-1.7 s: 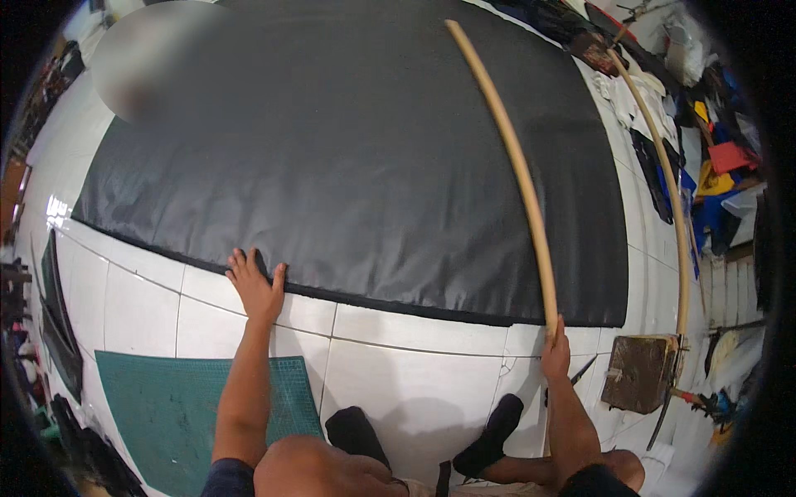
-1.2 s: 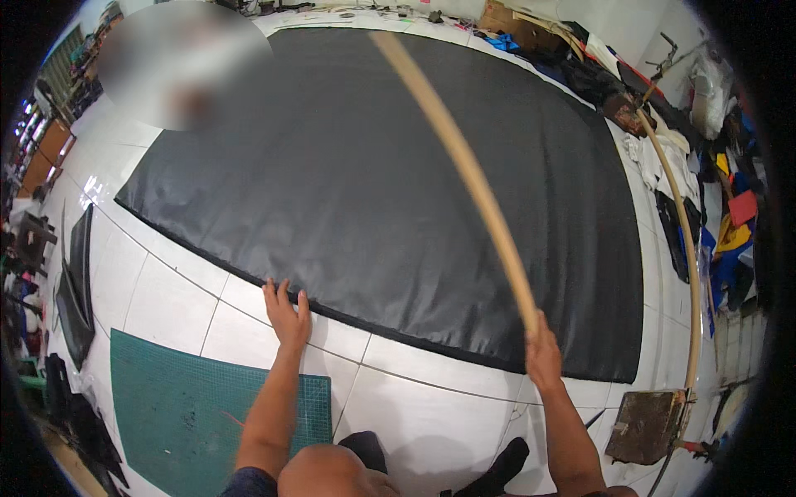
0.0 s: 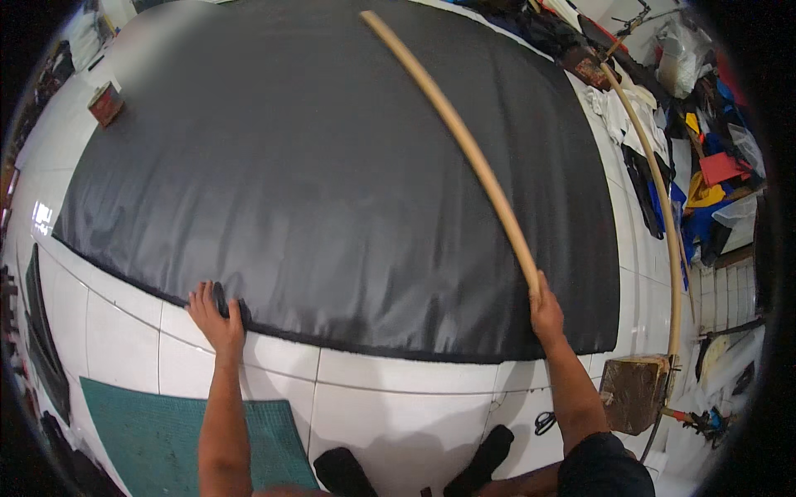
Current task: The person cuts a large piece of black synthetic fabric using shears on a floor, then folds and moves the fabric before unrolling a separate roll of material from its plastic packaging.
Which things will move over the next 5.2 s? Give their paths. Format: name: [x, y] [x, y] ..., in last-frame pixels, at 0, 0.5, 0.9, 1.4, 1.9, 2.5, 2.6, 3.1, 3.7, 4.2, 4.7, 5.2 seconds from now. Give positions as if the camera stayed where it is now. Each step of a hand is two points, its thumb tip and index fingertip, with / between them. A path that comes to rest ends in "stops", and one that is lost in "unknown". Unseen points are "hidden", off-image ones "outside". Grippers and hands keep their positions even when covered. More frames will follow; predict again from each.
long cardboard tube: [470, 149] [474, 195] [275, 281] [251, 234] [256, 345] [274, 366] stops
black-handled shears: [553, 417] [553, 417] [553, 417] [553, 417] [553, 417] [553, 417] [553, 417] [553, 417] [553, 417] [553, 417] [563, 408] [569, 413]
left hand: [233, 299]/[213, 284] [254, 319]/[229, 297] [246, 318]/[227, 303] [242, 348]/[223, 344] [223, 351]/[216, 342] [245, 308]/[216, 286] [259, 298]/[231, 275] [245, 303]/[219, 292] [236, 294]/[238, 299] [221, 291]/[227, 294] [293, 332]/[284, 310] [455, 373]/[457, 353]
right hand: [535, 290]/[544, 270] [515, 310]/[524, 286] [408, 364]/[398, 337] [371, 336]/[363, 303] [314, 397]/[297, 365] [460, 332]/[482, 306] [457, 336]/[476, 310] [476, 344]/[496, 320] [500, 337]/[519, 321] [561, 355]/[566, 342] [540, 419]/[548, 418] [420, 389]/[427, 376]

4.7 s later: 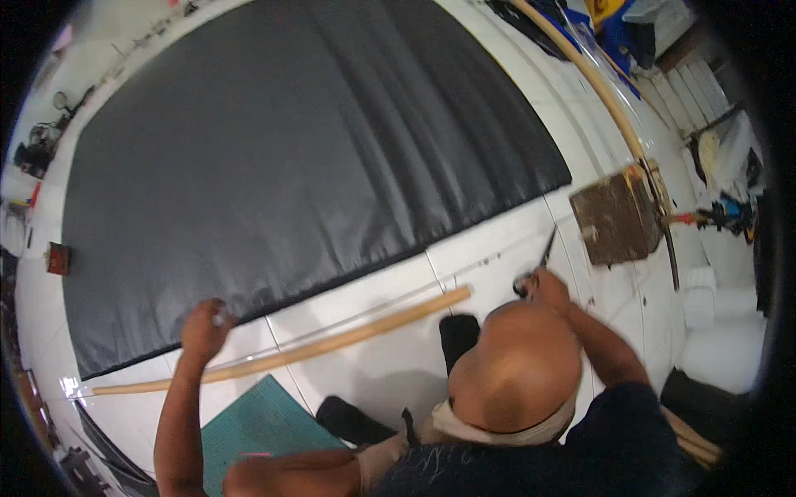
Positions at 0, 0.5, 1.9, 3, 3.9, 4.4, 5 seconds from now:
black-handled shears: [541, 263] [548, 266] [464, 293] [443, 270] [439, 262] [437, 253] [440, 244]
left hand: [237, 318]/[226, 305] [388, 281]/[380, 262] [408, 258]/[408, 251] [414, 257]/[413, 250] [413, 279]/[413, 253] [409, 263]/[406, 251] [400, 252]/[398, 247]
right hand: [526, 285]/[538, 281] [372, 312]/[374, 297] [471, 328]/[473, 338] [433, 313]/[443, 316] [427, 287]/[438, 295] [436, 292]/[443, 304] [439, 278]/[446, 296]

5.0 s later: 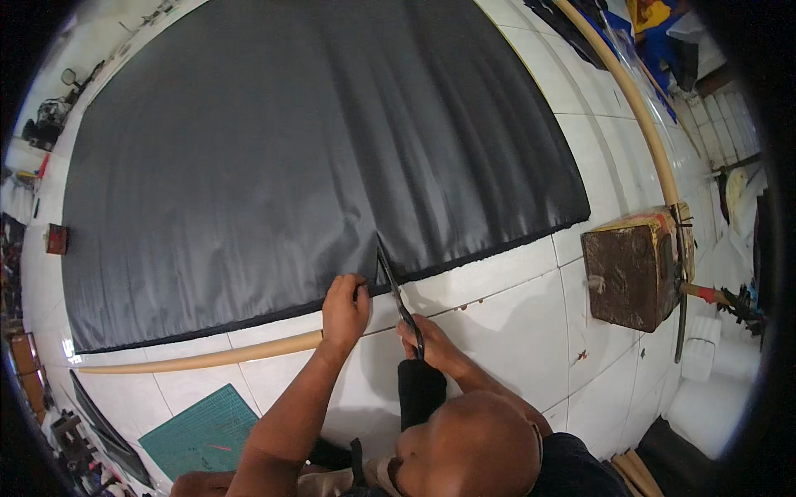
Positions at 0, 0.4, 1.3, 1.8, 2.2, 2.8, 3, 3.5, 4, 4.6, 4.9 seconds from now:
black-handled shears: [398, 296] [392, 281] [375, 233] [363, 179] [346, 123] [332, 78] [331, 77] [330, 77] [336, 92] [318, 21] [316, 13]
left hand: [364, 287]/[362, 280] [374, 301]/[376, 283] [374, 316]/[373, 290] [392, 317]/[390, 277] [393, 317]/[395, 284] [394, 319]/[396, 287] [395, 321]/[396, 281] [322, 130]/[303, 111] [328, 144]/[308, 127] [331, 152]/[311, 137] [330, 150]/[310, 136]
right hand: [401, 322]/[409, 340] [382, 302]/[397, 313] [363, 249]/[378, 272] [350, 194]/[361, 220] [333, 131]/[347, 156] [320, 82]/[331, 103] [318, 80]/[328, 99] [318, 86]/[330, 105] [323, 99]/[337, 116] [308, 24]/[319, 40] [306, 18]/[317, 31]

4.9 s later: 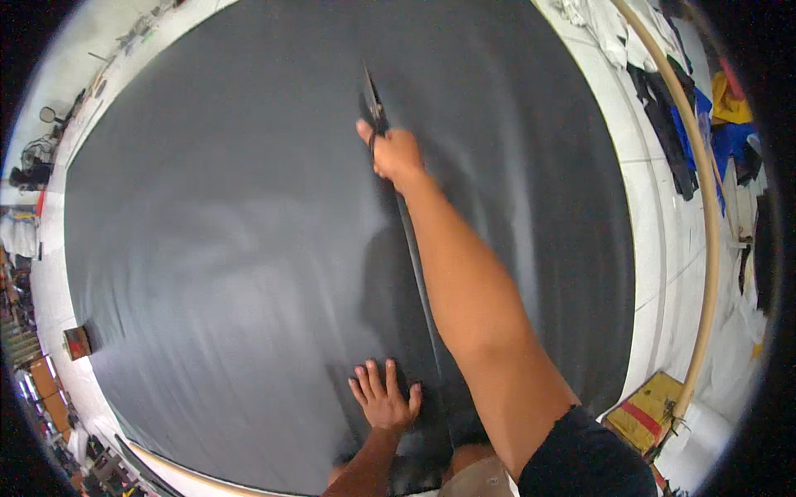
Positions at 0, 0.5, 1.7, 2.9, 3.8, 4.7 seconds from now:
black-handled shears: [377, 116] [376, 116] outside [543, 264] [552, 474] [532, 480]
narrow black synthetic fabric piece: hidden hidden hidden [496, 172] [496, 172] [519, 190]
left hand: [414, 385]/[389, 364] [346, 130]/[315, 108] [357, 159]/[324, 135] [342, 150]/[312, 126] outside/[225, 490] outside
right hand: [360, 127]/[382, 158] [365, 133]/[379, 161] [334, 9]/[348, 26] [512, 310]/[543, 294] [521, 468]/[530, 467] [588, 453]/[582, 437]

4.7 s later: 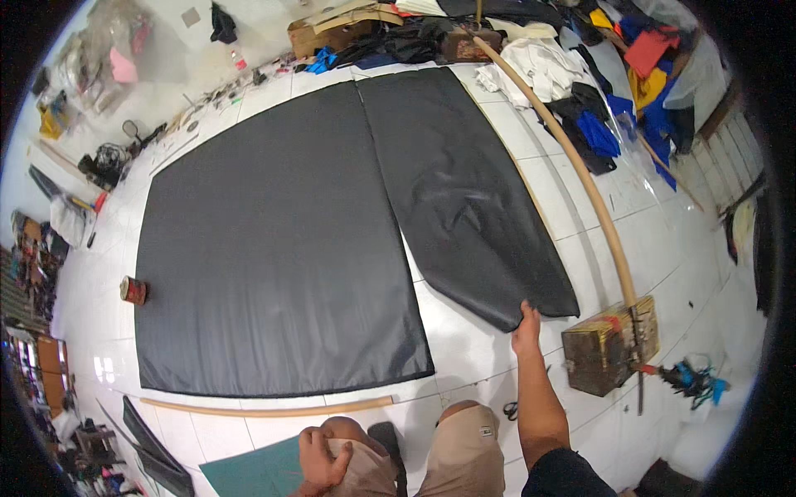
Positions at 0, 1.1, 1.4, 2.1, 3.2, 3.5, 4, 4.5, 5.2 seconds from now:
narrow black synthetic fabric piece: [466, 193] [627, 213] [594, 149] [295, 16] [304, 58] [331, 87] [370, 128] [329, 74] [306, 48]
left hand: [350, 449]/[328, 436] [490, 44]/[510, 56] outside unknown

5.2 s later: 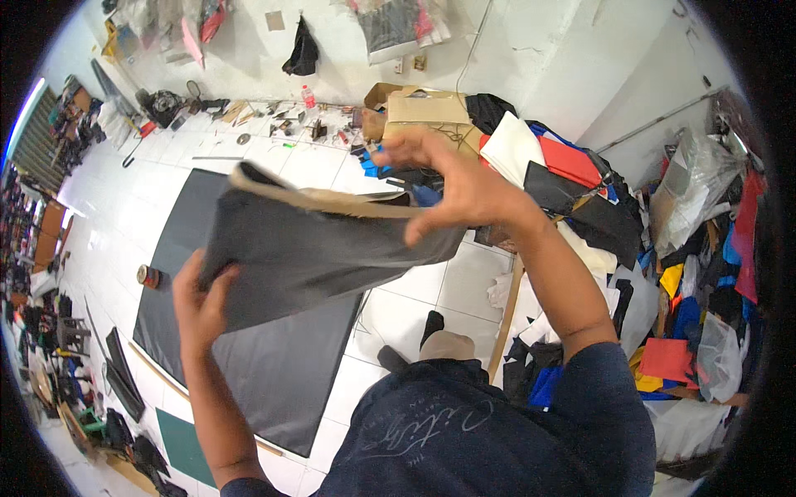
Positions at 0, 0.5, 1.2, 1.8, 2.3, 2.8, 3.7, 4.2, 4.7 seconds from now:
narrow black synthetic fabric piece: [317, 248] [269, 286] [328, 302] [391, 225] [445, 111] [460, 93] [539, 91] [533, 81] [531, 89]
left hand: [229, 271]/[225, 258] [162, 277]/[158, 276] [279, 222]/[266, 216] [228, 252]/[211, 254] [315, 263]/[337, 257] [365, 125]/[365, 130] [456, 112]/[460, 115] [464, 80]/[467, 80] [458, 85]/[460, 85]
right hand: [406, 237]/[390, 155] [387, 271]/[399, 253] [385, 396]/[402, 381] [484, 259]/[487, 262] [508, 147]/[506, 151] [522, 101]/[517, 107] [622, 90]/[609, 81] [630, 72]/[616, 70] [611, 67]/[601, 68]

